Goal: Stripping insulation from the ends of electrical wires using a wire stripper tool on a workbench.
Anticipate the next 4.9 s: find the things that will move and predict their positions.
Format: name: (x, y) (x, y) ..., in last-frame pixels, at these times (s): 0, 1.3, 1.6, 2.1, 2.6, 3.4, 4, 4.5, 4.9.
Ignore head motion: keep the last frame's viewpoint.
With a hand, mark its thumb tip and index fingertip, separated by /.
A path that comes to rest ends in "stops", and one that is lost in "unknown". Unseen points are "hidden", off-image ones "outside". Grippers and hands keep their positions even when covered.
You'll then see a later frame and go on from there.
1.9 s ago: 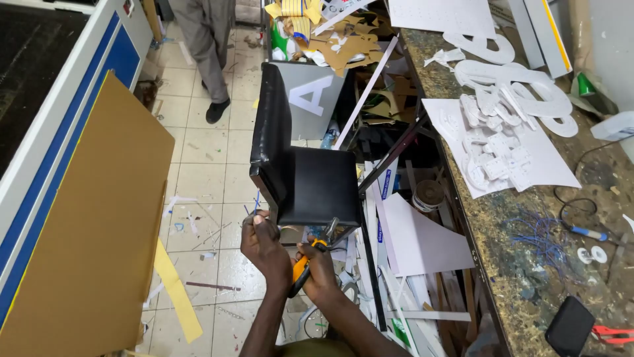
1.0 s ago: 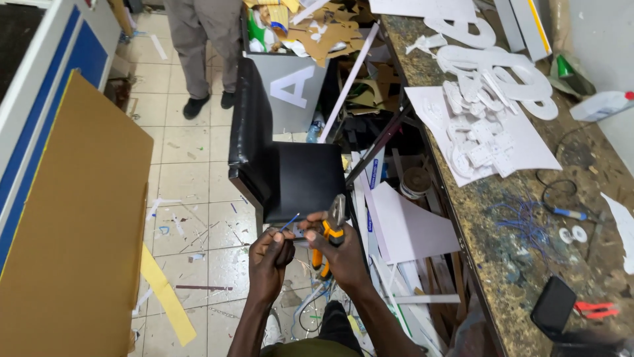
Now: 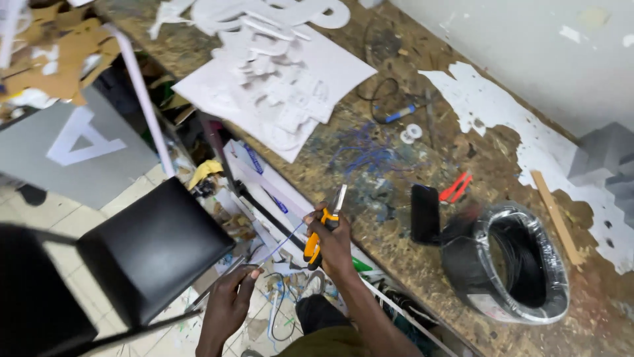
orange-handled pliers: (325, 226) (389, 186) (400, 197) (411, 193) (380, 171) (376, 199) (420, 168) (420, 158) (411, 149)
short blue wire: (282, 243) (367, 178) (381, 183) (400, 173) (376, 160) (340, 142) stops
short blue wire: hidden hidden hidden hidden hidden (382, 159) (396, 145) (410, 156) (399, 139)
left hand: (256, 272)/(265, 270) (367, 182)/(370, 163) (383, 206)/(396, 177) (379, 171)/(382, 168) (343, 144)/(336, 138) (381, 146)/(383, 148) (390, 130)/(388, 129) (411, 158)/(416, 153) (403, 138)/(406, 139)
right hand: (309, 218)/(315, 209) (380, 177)/(382, 178) (391, 186)/(398, 185) (398, 182)/(404, 179) (367, 165)/(371, 156) (369, 186)/(371, 184) (407, 167)/(407, 152) (407, 148)/(421, 142) (410, 137)/(418, 132)

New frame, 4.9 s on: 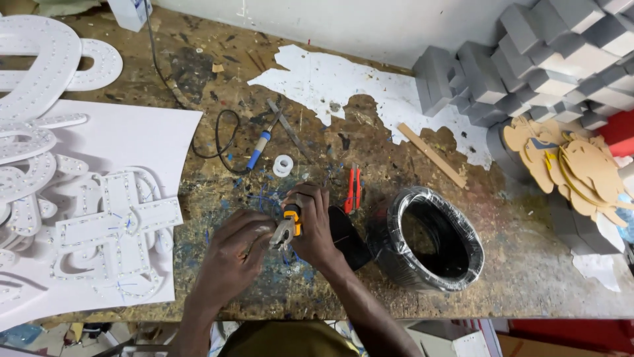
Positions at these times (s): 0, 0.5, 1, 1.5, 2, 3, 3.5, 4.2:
orange-handled pliers: (288, 225) (280, 226) (258, 235) (301, 222) (281, 232) (272, 231) (256, 232) (277, 230)
short blue wire: (269, 236) (263, 224) (207, 215) (143, 208) (261, 216) (241, 271) (213, 201) (209, 206)
left hand: (273, 235)/(277, 228) (265, 231)/(276, 221) (234, 223)/(248, 230) (192, 219)/(208, 221) (254, 233)/(261, 242) (241, 237)/(255, 228) (228, 219)/(240, 223) (212, 221)/(224, 222)
right hand: (280, 212)/(285, 201) (267, 231)/(269, 223) (237, 252)/(233, 236) (291, 215)/(288, 212) (260, 247)/(260, 221) (256, 243)/(251, 239) (241, 249)/(238, 242) (254, 241)/(261, 239)

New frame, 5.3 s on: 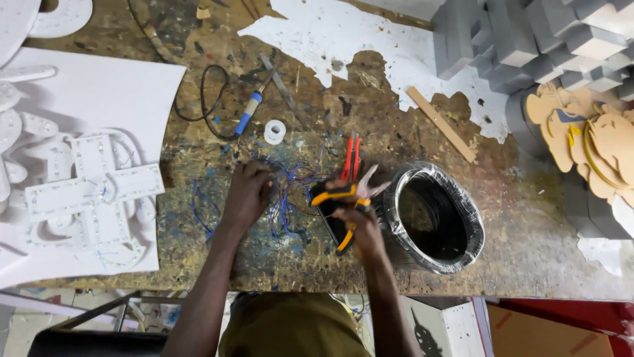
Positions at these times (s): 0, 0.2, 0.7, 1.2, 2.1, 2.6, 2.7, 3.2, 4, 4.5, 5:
orange-handled pliers: (350, 201) (342, 211) (313, 207) (305, 192) (279, 222) (282, 222) (283, 220) (273, 211) (333, 201) (298, 206) (293, 207)
thin brown wire: hidden hidden (264, 177) (259, 189) (263, 230) (262, 229) (261, 229) (217, 229) (218, 166) (269, 185) (263, 217)
left hand: (275, 179)/(273, 182) (280, 187)/(275, 190) (244, 190)/(250, 186) (236, 205)/(246, 195) (268, 238)/(272, 227) (270, 245)/(270, 230) (269, 243)/(265, 227) (241, 215)/(261, 210) (209, 171)/(228, 182) (257, 195)/(251, 204) (253, 220)/(254, 219)
right hand: (327, 210)/(331, 194) (329, 220)/(328, 195) (295, 211)/(291, 203) (286, 187)/(284, 188) (257, 213)/(265, 200) (269, 204)/(274, 198) (266, 209)/(279, 204) (251, 231)/(248, 207) (317, 203)/(314, 189) (283, 223)/(281, 214) (277, 219)/(278, 219)

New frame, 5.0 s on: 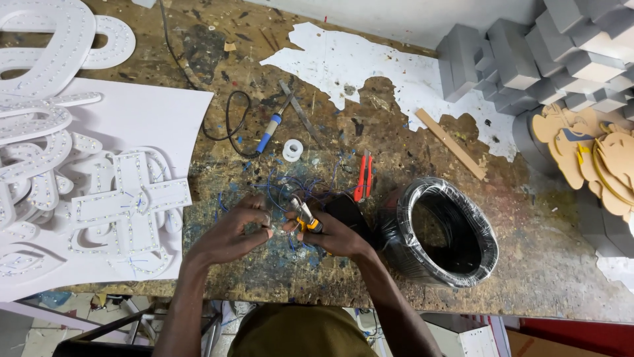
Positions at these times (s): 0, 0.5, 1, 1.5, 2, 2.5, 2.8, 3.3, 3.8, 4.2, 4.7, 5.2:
orange-handled pliers: (306, 219) (305, 224) (290, 233) (275, 212) (331, 214) (358, 224) (356, 232) (346, 236) (325, 203) (320, 211) (317, 216) (313, 217)
thin brown wire: (277, 228) (285, 221) (271, 215) (260, 199) (228, 212) hidden hidden hidden hidden hidden hidden hidden
blue wire with copper end: hidden hidden hidden hidden hidden hidden hidden (279, 184) (309, 202) (303, 217) stops
left hand: (267, 232)/(268, 231) (254, 204)/(250, 188) (261, 213)/(268, 204) (253, 190)/(271, 193) (222, 193)/(239, 203) (229, 223)/(229, 202) (271, 179)/(267, 177) (272, 169)/(270, 169) (306, 204)/(309, 200) (308, 218)/(315, 213) (298, 221)/(309, 214) (299, 227)/(300, 213)
right hand: (291, 230)/(291, 230) (291, 230)/(288, 231) (274, 240)/(269, 237) (264, 228)/(258, 215) (317, 205)/(327, 204) (354, 223)/(353, 200) (343, 239)/(344, 212) (333, 237)/(331, 218) (303, 205)/(303, 180) (307, 198)/(306, 185) (299, 205)/(310, 197) (306, 205)/(302, 196)

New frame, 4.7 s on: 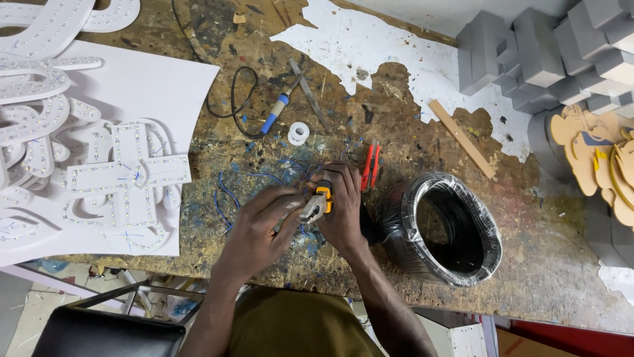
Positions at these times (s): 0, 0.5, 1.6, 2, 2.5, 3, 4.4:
orange-handled pliers: (319, 203) (315, 204) (309, 201) (296, 203) (346, 187) (345, 200) (293, 198)
blue wire with copper end: (300, 207) (303, 203) (298, 197) (261, 183) (227, 142) (272, 154) (250, 173)
left hand: (299, 207)/(311, 201) (299, 213)/(301, 199) (278, 209)/(276, 221) (261, 185)/(279, 181) (246, 153)/(263, 159) (276, 165)/(292, 167) (262, 184)/(273, 191)
right hand: (301, 191)/(313, 183) (308, 191)/(305, 181) (292, 197)/(296, 195) (276, 223)/(277, 207) (330, 183)/(341, 176) (320, 212)/(327, 182) (277, 209)/(279, 207)

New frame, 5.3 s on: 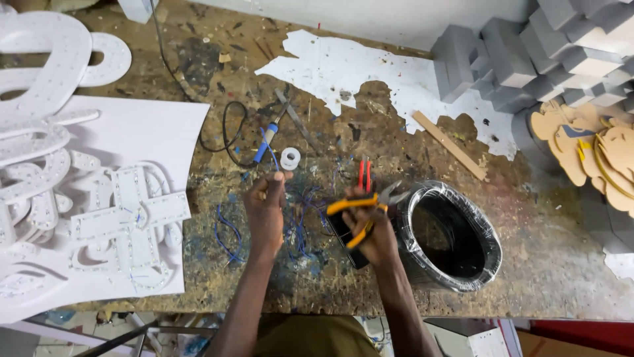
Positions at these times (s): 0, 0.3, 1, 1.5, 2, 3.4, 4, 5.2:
orange-handled pliers: (365, 209) (341, 214) (338, 203) (340, 213) (329, 231) (294, 242) (248, 242) (325, 244)
blue wire with copper end: (274, 162) (297, 183) (306, 211) (307, 219) (315, 229) (289, 274) (197, 221) (213, 205)
left hand: (277, 175)/(291, 176) (293, 193)/(304, 199) (298, 237)/(301, 235) (297, 240)/(299, 238) (319, 241)/(323, 227) (276, 233)/(281, 230) (208, 229)/(217, 227) (245, 211)/(246, 200)
right hand: (359, 214)/(355, 189) (325, 229)/(324, 196) (333, 204)/(333, 186) (334, 203)/(334, 199) (320, 213)/(323, 213) (282, 258)/(278, 246) (230, 249)/(232, 241) (307, 245)/(312, 243)

